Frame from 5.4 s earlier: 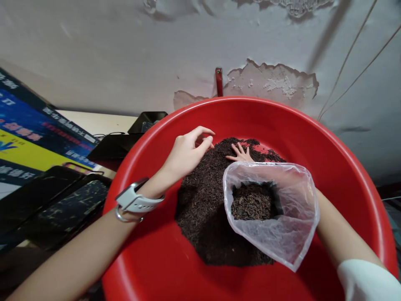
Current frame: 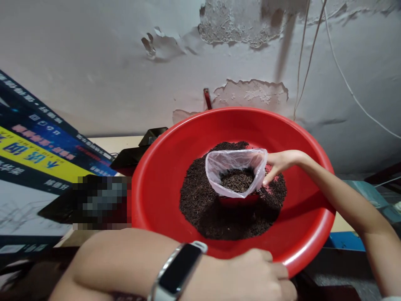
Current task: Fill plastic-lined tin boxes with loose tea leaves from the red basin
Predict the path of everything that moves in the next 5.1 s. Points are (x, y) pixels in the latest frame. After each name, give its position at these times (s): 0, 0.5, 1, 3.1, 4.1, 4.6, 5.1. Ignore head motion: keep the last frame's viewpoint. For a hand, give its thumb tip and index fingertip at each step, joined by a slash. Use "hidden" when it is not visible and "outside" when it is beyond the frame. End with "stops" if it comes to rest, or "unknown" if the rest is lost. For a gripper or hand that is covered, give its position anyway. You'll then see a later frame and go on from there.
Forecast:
black tin lid with gold emblem: hidden hidden hidden hidden hidden (381, 147) (201, 155)
clear plastic liner bag: (236, 171) (236, 172) (236, 169) (244, 179) (249, 183) (246, 182) (242, 185)
right hand: (264, 186)/(244, 165) (254, 155)/(245, 153) (247, 146)/(243, 145) (246, 173)/(253, 181) unknown

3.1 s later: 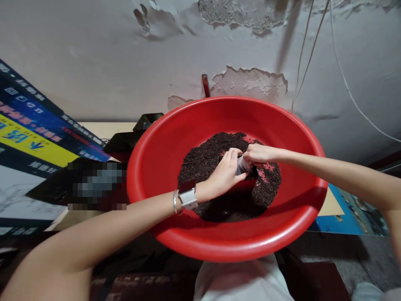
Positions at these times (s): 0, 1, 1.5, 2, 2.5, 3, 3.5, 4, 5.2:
red tea tin box: (238, 186) (238, 186) (238, 186) (238, 186) (238, 186) (238, 186) (238, 186) (238, 186) (343, 123)
black tin lid with gold emblem: hidden hidden (371, 136) (203, 138) (241, 157) (243, 166) (243, 170) (242, 170) (354, 68)
clear plastic liner bag: (243, 165) (247, 170) (244, 167) (241, 170) (237, 174) hidden hidden hidden hidden
left hand: (245, 172)/(244, 157) (253, 164)/(250, 167) (249, 156)/(251, 144) unknown

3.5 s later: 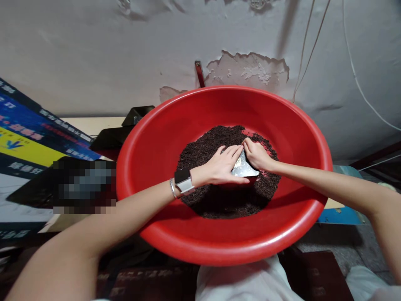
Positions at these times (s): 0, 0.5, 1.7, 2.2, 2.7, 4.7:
red tea tin box: (241, 181) (241, 181) (355, 110) outside (335, 218) hidden
black tin lid with gold emblem: (242, 166) (240, 166) (380, 42) outside (342, 213) hidden
red tea tin box: hidden hidden (126, 253) hidden hidden (23, 227)
black tin lid with gold emblem: hidden hidden (115, 234) hidden hidden outside
left hand: (247, 180)/(244, 148) (241, 178)/(242, 147) (324, 110)/(317, 55) unknown
right hand: (244, 144)/(242, 148) (240, 153)/(238, 147) (352, 109)/outside outside (334, 218)/(354, 221) outside

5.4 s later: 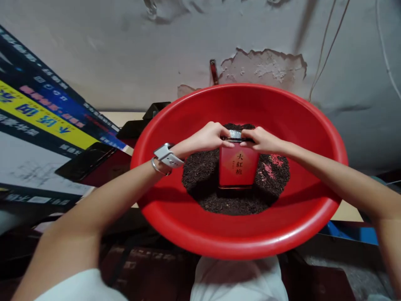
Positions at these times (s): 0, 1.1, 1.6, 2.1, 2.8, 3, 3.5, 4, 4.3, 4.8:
red tea tin box: (238, 165) (242, 167) (252, 170) (247, 173) (246, 170) (246, 167) stops
black tin lid with gold emblem: (236, 135) (243, 140) (259, 148) (248, 156) (250, 150) (268, 114) (267, 144) (270, 147) (270, 147) hidden
clear plastic liner bag: hidden hidden hidden hidden hidden (243, 158) (243, 158) (238, 160) (241, 144) (243, 135)
left hand: (234, 147)/(225, 146) (229, 157)/(226, 154) (240, 166)/(240, 168) (236, 175)/(229, 174) (232, 140)/(233, 145) (233, 147)/(235, 147) (228, 148)/(231, 151) (229, 148)/(234, 150) (246, 152)/(238, 154) (225, 133)/(226, 128)
right hand: (243, 144)/(244, 143) (244, 159)/(243, 151) (259, 172)/(259, 169) (246, 148)/(249, 150) (247, 146)/(245, 138) (276, 103)/(276, 100) (267, 154)/(267, 149) (248, 163)/(248, 164) (239, 132)/(241, 138) (256, 126)/(252, 127)

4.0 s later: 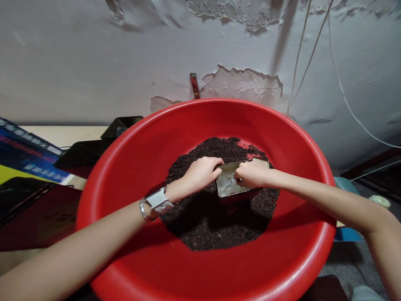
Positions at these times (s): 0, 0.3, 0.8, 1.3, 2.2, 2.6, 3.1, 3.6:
red tea tin box: (237, 191) (239, 193) (239, 193) (239, 193) (237, 198) (236, 192) (241, 189) (245, 188)
clear plastic liner bag: (231, 183) (239, 172) (241, 164) (236, 164) (236, 184) (236, 181) (242, 178) (245, 179)
left hand: (218, 169)/(223, 169) (239, 174)/(229, 176) (216, 156)/(217, 152) (223, 164)/(214, 166) (213, 197)/(217, 170) (219, 200)/(223, 171) (225, 211)/(217, 172) (228, 205)/(227, 170)
right hand: (240, 183)/(239, 183) (232, 154)/(234, 160) (249, 146)/(244, 147) (247, 166)/(245, 169) (255, 194)/(240, 165) (256, 197)/(241, 160) (261, 176)/(244, 164) (257, 179)/(253, 179)

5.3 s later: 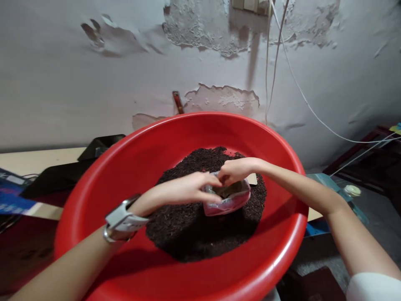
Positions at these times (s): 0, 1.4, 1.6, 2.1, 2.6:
right hand: (225, 182)/(223, 185) (204, 163)/(205, 157) (200, 182)/(197, 177) unknown

